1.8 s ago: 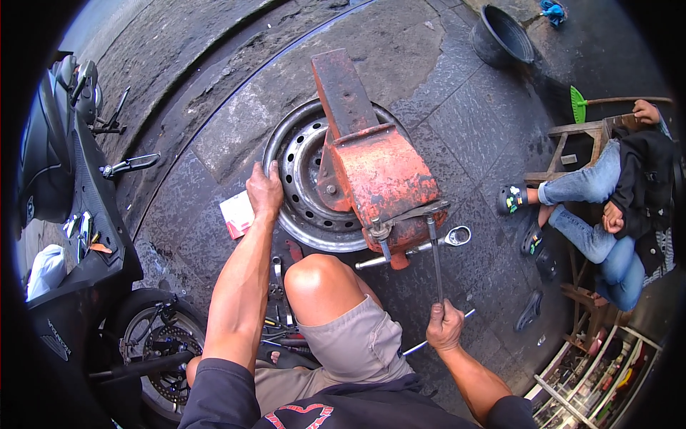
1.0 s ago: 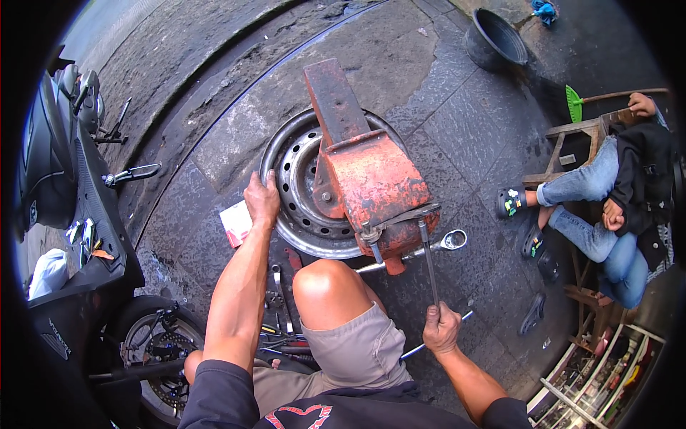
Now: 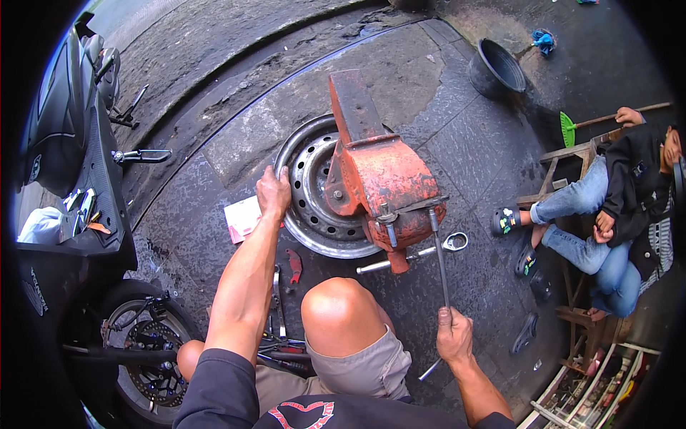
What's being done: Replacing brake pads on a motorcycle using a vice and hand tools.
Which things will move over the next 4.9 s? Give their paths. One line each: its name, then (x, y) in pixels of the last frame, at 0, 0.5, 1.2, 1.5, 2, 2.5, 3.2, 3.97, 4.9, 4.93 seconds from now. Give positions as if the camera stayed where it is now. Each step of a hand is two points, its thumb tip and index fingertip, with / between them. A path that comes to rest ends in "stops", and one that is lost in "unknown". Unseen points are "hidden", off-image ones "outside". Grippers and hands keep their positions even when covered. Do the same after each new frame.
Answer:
T-handle socket wrench: (445, 284) (418, 322) (314, 288) (312, 288) (317, 287) (424, 297) (418, 294) (424, 289) (338, 305) (338, 305)
left hand: (283, 167)/(273, 173) (285, 166)/(273, 170) (276, 181)/(274, 184) (254, 227)/(252, 229) (268, 220)/(269, 220) (310, 226)/(307, 226) (365, 240)/(356, 240) (364, 235)/(353, 238) (392, 259)/(363, 231) (393, 260)/(363, 232)
right hand: (441, 306)/(443, 323) (428, 336)/(439, 340) (330, 301)/(327, 290) (376, 291)/(378, 289) (338, 301)/(339, 293) (428, 327)/(421, 320) (423, 336)/(417, 323) (426, 337)/(423, 331) (514, 237)/(465, 251) (509, 242)/(452, 254)

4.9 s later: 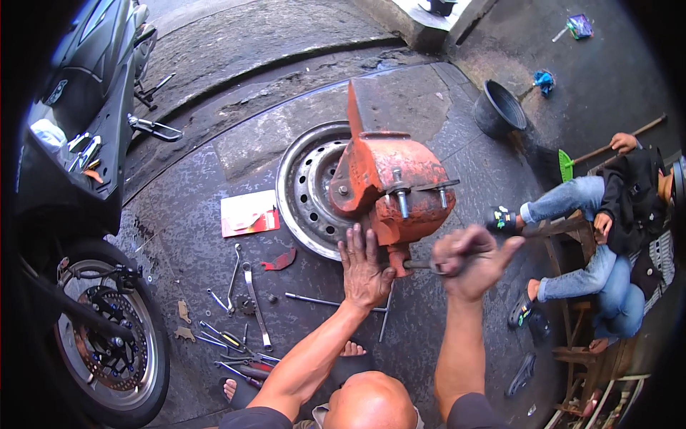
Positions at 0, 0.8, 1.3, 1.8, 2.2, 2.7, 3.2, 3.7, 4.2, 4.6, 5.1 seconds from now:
chrome ratchet wrench: (422, 264) (380, 266) stops
metal caliper bracket with slide pins: (423, 188) (423, 188) (399, 181) (284, 221) (221, 244) (235, 259) (178, 280) (225, 247) (182, 284) stops
black brake caliper: (128, 278) (128, 278) (128, 278) (128, 278) (128, 278) (128, 274) (145, 283) (133, 301) stops
left hand: (399, 265)/(371, 231) (322, 348)/(317, 342) (278, 379)/(276, 369) (267, 341)/(268, 340) (143, 291)/(153, 286) (132, 281)/(140, 264) (151, 297)/(157, 274) (149, 303)/(152, 280) (145, 296)/(153, 284) stops
right hand: (526, 237)/(469, 244) (466, 196)/(466, 181) (447, 172)/(441, 158) unknown

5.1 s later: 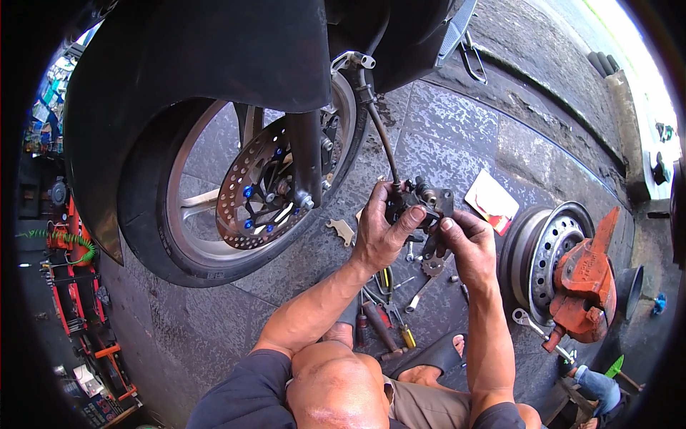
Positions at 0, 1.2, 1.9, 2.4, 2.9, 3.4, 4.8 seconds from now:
metal caliper bracket with slide pins: (439, 220) (395, 230) (390, 231) (373, 231) (379, 219) (387, 194) (434, 205)
black brake caliper: (412, 205) (422, 224) (417, 223) (393, 220) (386, 214) (380, 199) (418, 220)
left hand: (421, 210)/(406, 190) (370, 219)/(412, 185) (360, 217)/(402, 188) (327, 189)/(391, 192) (350, 163)/(394, 178) (353, 143)/(397, 163) (390, 184)/(398, 187)
right hand: (444, 221)/(434, 225) (394, 261)/(430, 219) (397, 262)/(420, 224) (380, 263)/(408, 216) (374, 270)/(418, 219) (378, 259)/(415, 214) (450, 215)/(450, 198)

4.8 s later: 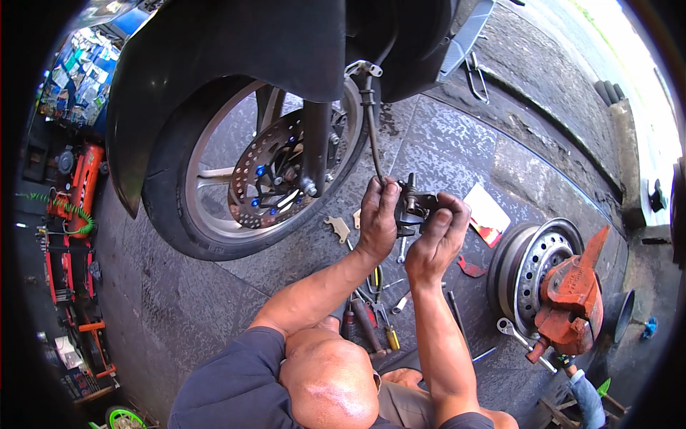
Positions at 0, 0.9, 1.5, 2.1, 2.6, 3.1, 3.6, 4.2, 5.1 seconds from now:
metal caliper bracket with slide pins: (427, 204) (440, 212) (439, 210) (447, 210) (384, 219) (355, 232) (375, 209) (414, 211) (414, 219)
black brake caliper: (408, 207) (415, 212) (416, 212) (424, 211) (373, 209) (351, 221) (367, 206) (406, 211) (409, 219)
small metal spring clip: hidden (382, 183) (382, 183) (382, 183) (382, 183) (377, 190) (417, 211) (398, 228) (371, 208)
left hand: (388, 182)/(396, 187) (438, 238)/(411, 193) (442, 236)/(410, 194) (451, 245)/(414, 190) (370, 222)/(375, 186) (341, 225)/(351, 195) (337, 185)/(367, 177) (375, 188)/(406, 184) (390, 212)/(399, 179)
right hand: (438, 210)/(441, 198) (475, 207)/(434, 203) (476, 205)/(445, 202) (486, 205)/(446, 209) (456, 195)/(444, 202) (379, 191)/(385, 183) (427, 208)/(428, 208) (415, 238)/(409, 237) (402, 234)/(397, 236)

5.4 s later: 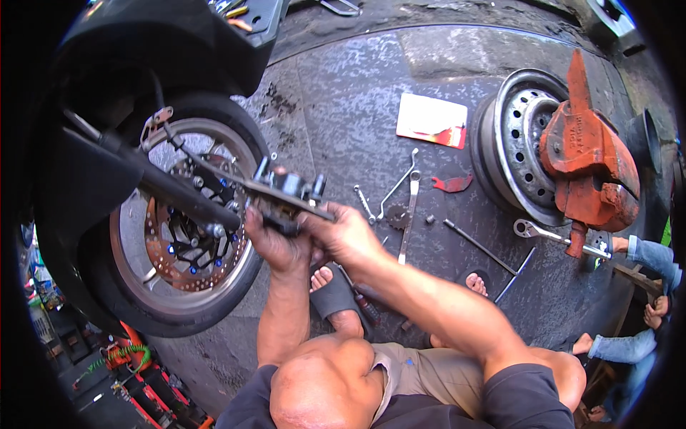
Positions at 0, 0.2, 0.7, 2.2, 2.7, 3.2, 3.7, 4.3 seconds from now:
metal caliper bracket with slide pins: (289, 199) (270, 178) (253, 206) (289, 152) (297, 161) (324, 157) (335, 158) (332, 161)
black brake caliper: (285, 202) (266, 185) (251, 209) (283, 175) (293, 181) (310, 179) (313, 173) (315, 187)
tan-backed brake pad: (311, 203) (311, 203) (311, 203) (316, 183) (294, 177) (315, 178) (318, 180) (318, 190)
small metal spring clip: (283, 200) (279, 199) (253, 218) (289, 180) hidden hidden hidden hidden
left hand: (240, 210)/(267, 168) (225, 186)/(241, 159) (209, 197)/(238, 175) (246, 168)/(268, 150) (248, 175)/(280, 152) (306, 186)/(283, 153) (319, 178)/(281, 154) (338, 225)/(257, 159)
right hand: (303, 216)/(310, 224) (392, 200)/(396, 201) (338, 219)/(339, 209) (342, 200)/(345, 189) (318, 194)/(324, 184) (334, 197)/(334, 182) (359, 195)/(365, 159) (334, 184)/(329, 172)

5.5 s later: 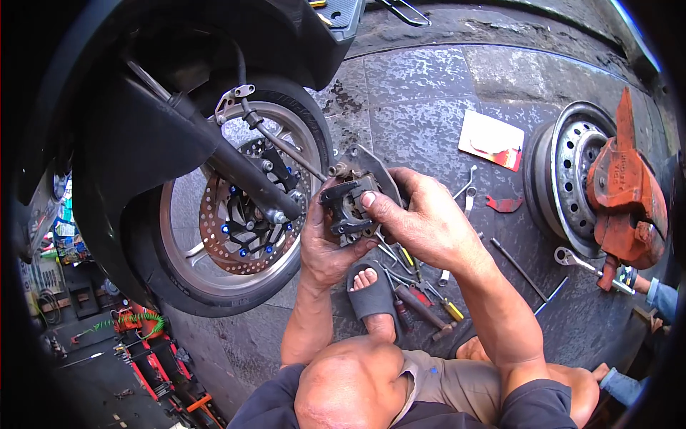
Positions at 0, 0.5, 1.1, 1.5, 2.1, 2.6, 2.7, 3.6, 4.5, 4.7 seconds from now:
metal caliper bracket with slide pins: (381, 177) (399, 178) (345, 197) (290, 216) (274, 213) (259, 194) (271, 191) (341, 193) (361, 195) (359, 202)
black brake caliper: (352, 205) (372, 206) (321, 209) (288, 218) (279, 215) (279, 198) (291, 195) (318, 206) (332, 207) (330, 214)
tan-backed brake pad: (362, 206) (347, 206) (328, 205) hidden hidden hidden hidden (326, 200) (340, 202) (339, 213)
silver pad retaining pin: hidden hidden (423, 251) (423, 251) (413, 245) (338, 214) (302, 219) hidden hidden hidden
left hand: (379, 243)/(337, 176) (389, 245)/(350, 177) (337, 251)/(306, 182) (279, 266)/(274, 207) (259, 264)/(282, 201) (256, 246)/(283, 177) (266, 242)/(293, 176) (322, 258)/(323, 182) (335, 255)/(332, 186) (302, 254)/(322, 179)
right hand: (372, 199)/(379, 190) (380, 201)/(386, 191) (405, 143)/(393, 165) (412, 294)/(415, 290) (428, 267)/(426, 260) (384, 224)/(381, 211) (364, 226)/(361, 209) (372, 227)/(360, 233) (374, 221)/(376, 257) (384, 223)/(379, 254)

